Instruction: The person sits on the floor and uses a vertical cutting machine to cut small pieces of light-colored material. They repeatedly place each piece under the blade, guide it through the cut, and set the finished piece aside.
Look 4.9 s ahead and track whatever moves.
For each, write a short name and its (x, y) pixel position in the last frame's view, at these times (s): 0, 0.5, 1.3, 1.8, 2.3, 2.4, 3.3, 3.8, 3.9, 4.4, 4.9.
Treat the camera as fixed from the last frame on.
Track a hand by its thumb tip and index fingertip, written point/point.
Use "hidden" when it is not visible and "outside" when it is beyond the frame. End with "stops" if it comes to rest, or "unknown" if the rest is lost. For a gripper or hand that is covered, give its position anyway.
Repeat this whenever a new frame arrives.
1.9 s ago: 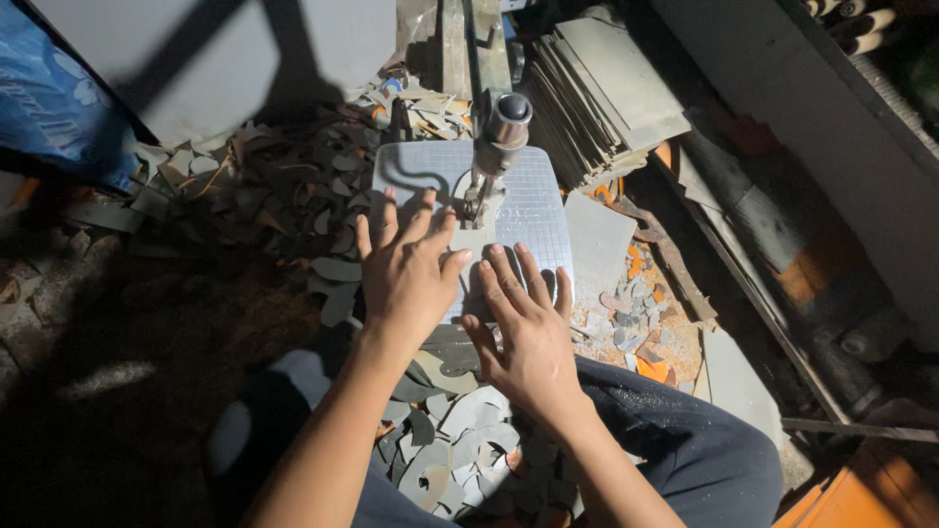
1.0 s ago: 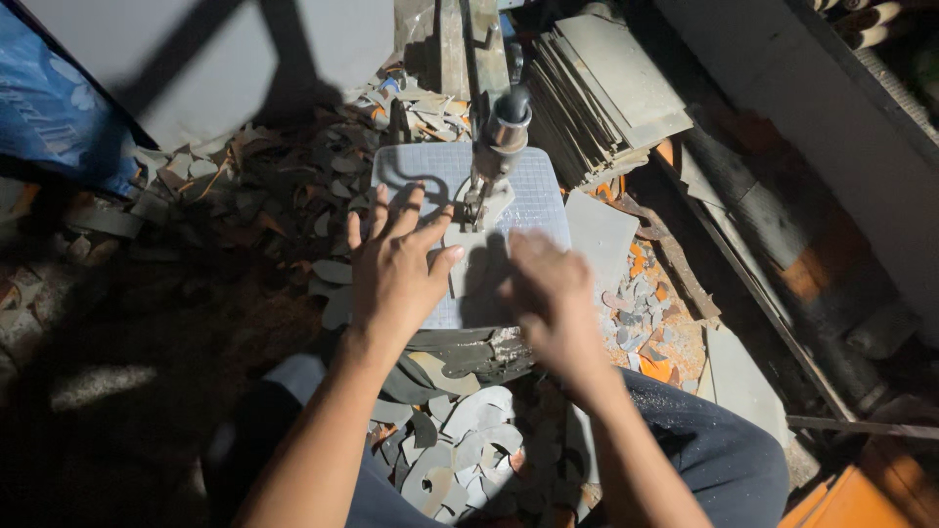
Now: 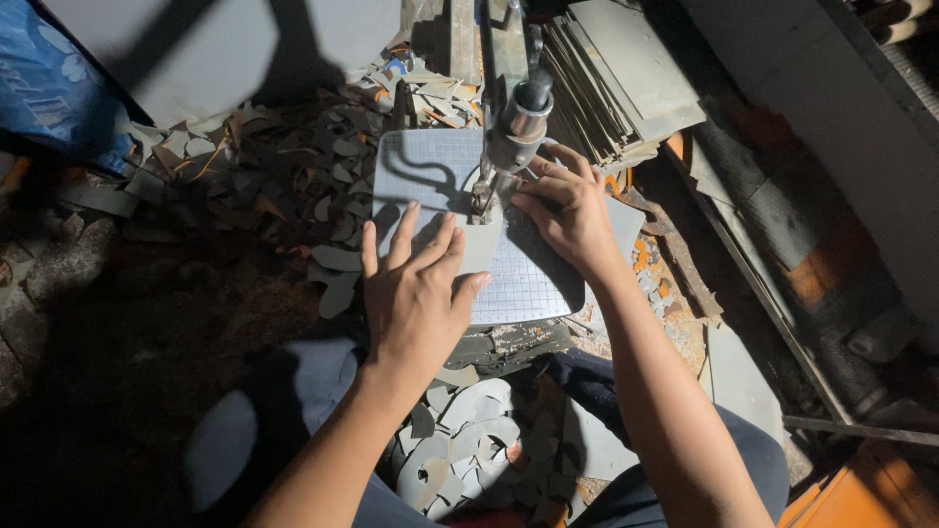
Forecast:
light gray curved sheet piece: (481, 235) (482, 236) (482, 234) (484, 219) (492, 214) (496, 212) (503, 207) (558, 225) (566, 271) hidden hidden
left hand: (486, 278)/(457, 234) (479, 276)/(456, 232) (468, 268)/(457, 222) (451, 255)/(446, 221) (439, 232)/(423, 211) (436, 232)/(420, 209) (434, 218)/(410, 197) (396, 177)/(392, 171) (390, 172)/(385, 169) (381, 174)/(369, 175) (383, 173)/(378, 165)
right hand: (516, 206)/(518, 193) (518, 207)/(520, 191) (527, 213)/(530, 201) (529, 220)/(540, 216) (528, 229)/(543, 224) (526, 231)/(542, 224) (524, 230)/(543, 224) (573, 260)/(607, 222) (593, 319)/(617, 281) (462, 399)/(453, 389) (360, 340)/(366, 311)

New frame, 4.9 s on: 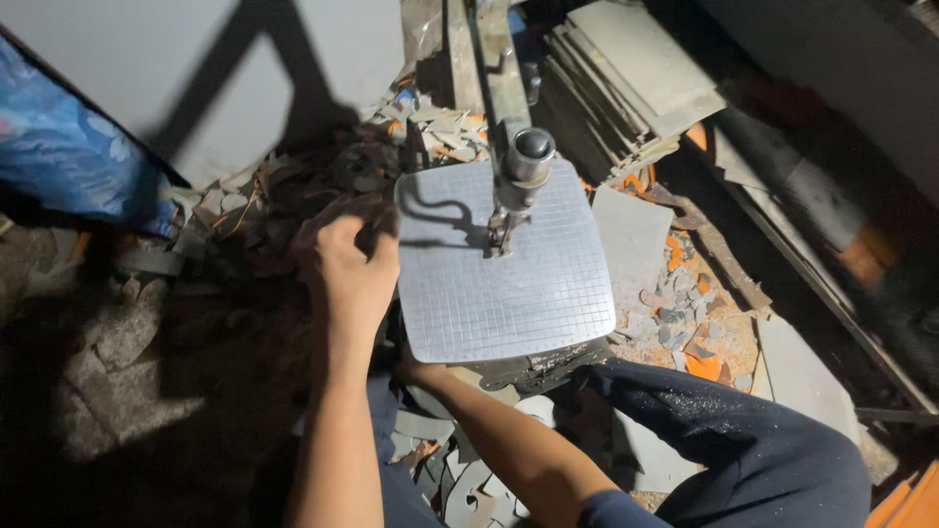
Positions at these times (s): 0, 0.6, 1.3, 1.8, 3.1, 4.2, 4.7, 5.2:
light gray curved sheet piece: hidden (458, 418) (544, 317) (594, 331) (522, 286) stops
left hand: (390, 214)/(384, 207) (403, 216)/(396, 212) (466, 305)/(476, 293) (532, 359)/(531, 350) (491, 303)/(482, 263) (494, 290)/(483, 256) stops
right hand: (391, 365)/(396, 337) (519, 449)/(500, 422) (604, 353)/(592, 324) (564, 380)/(564, 366) (557, 321)/(552, 289) (558, 313)/(555, 289) stops

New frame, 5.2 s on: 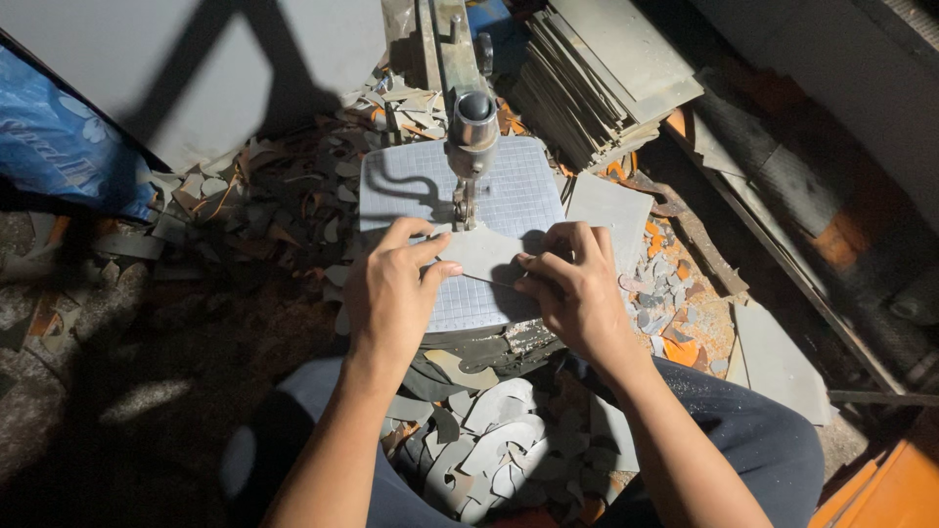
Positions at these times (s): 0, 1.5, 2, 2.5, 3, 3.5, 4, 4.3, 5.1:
light gray curved sheet piece: (489, 255) (485, 250) stops
left hand: (460, 263)/(448, 231) (453, 255)/(443, 225) (448, 249)/(442, 216) (446, 247)/(440, 216) (479, 266)/(435, 224) (478, 267)/(434, 216) (471, 264)/(435, 209) (471, 259)/(434, 207) (480, 253)/(445, 210)
right hand: (524, 285)/(521, 261) (516, 279)/(519, 255) (507, 281)/(512, 256) (500, 279)/(511, 255) (498, 274)/(516, 254) (495, 273)/(516, 256) (489, 274)/(509, 260) (488, 274)/(507, 257) (507, 283)/(520, 247)

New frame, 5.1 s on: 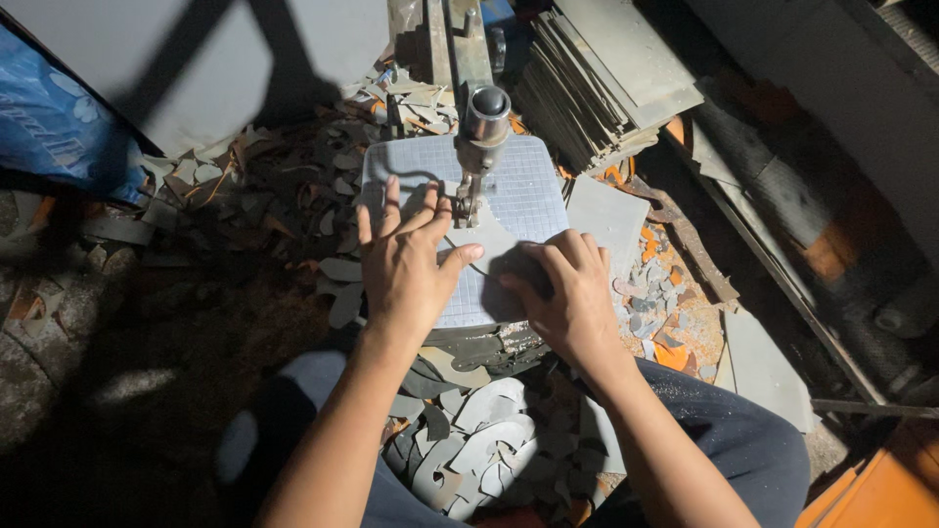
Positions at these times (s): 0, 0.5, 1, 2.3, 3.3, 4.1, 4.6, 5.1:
light gray curved sheet piece: (484, 242) (483, 243) (482, 240) (473, 236) (470, 244) (464, 239) (465, 234) (459, 239)
left hand: (481, 251)/(447, 206) (473, 247)/(448, 199) (469, 245)/(448, 204) (462, 250)/(442, 214) (454, 244)/(442, 208) (446, 224)/(443, 200) (462, 277)/(427, 225) (465, 271)/(430, 225)
right hand: (508, 282)/(522, 246) (494, 285)/(514, 255) (486, 280)/(509, 254) (465, 272)/(498, 256) (483, 323)/(479, 267) (448, 321)/(461, 255) (531, 293)/(501, 229) (500, 213)/(493, 193)

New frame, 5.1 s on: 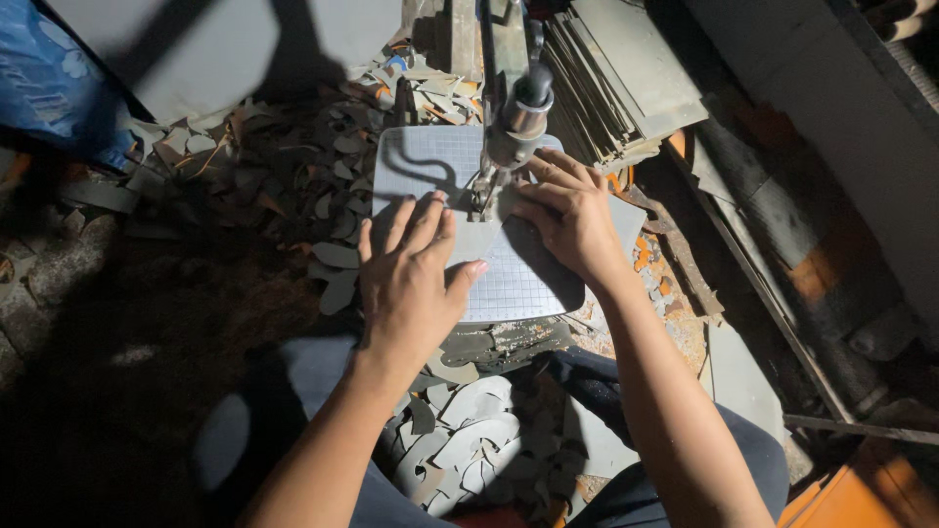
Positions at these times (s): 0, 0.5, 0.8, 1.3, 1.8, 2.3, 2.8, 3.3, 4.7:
light gray curved sheet piece: (475, 235) (476, 234) (476, 236) (477, 228) (484, 215) (494, 209) (505, 201) (536, 179) hidden
left hand: (481, 268)/(448, 218) (477, 267)/(452, 219) (471, 266)/(450, 219) (460, 253)/(446, 215) (449, 240)/(441, 213) (447, 225)/(435, 203) (445, 208)/(426, 186) (402, 159)/(395, 163) (357, 174)/(348, 162)
right hand: (518, 211)/(514, 191) (521, 213)/(518, 192) (521, 216)/(521, 196) (521, 221)/(530, 203) (518, 227)/(534, 214) (517, 231)/(538, 225) (515, 232)/(535, 226) (521, 217)/(547, 207) (360, 323)/(364, 311)

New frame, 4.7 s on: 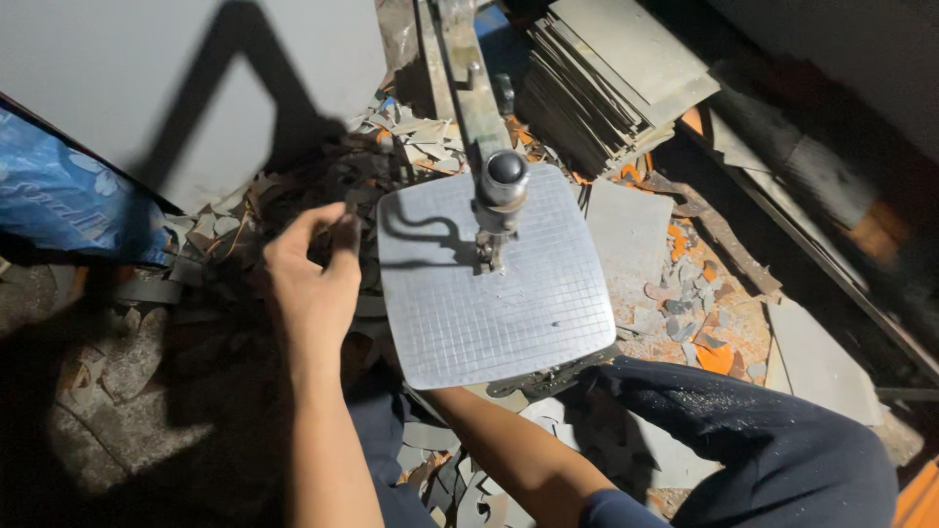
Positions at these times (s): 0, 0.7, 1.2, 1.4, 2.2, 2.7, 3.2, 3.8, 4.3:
light gray curved sheet piece: hidden (522, 343) (607, 332) (532, 301) (509, 288) (507, 297) (515, 296) stops
left hand: (350, 224)/(340, 212) (469, 318)/(467, 301) (510, 328)/(520, 295) (505, 398)/(530, 359) (464, 322)/(445, 268) (461, 302)/(463, 267) (494, 314)/(472, 262) (495, 308)/(474, 259) (494, 305)/(474, 257)
right hand: (378, 354)/(382, 341) (572, 327)/(570, 319) (633, 338)/(643, 322) (518, 366)/(526, 328) (550, 329)/(565, 287) (555, 335)/(550, 295) stops

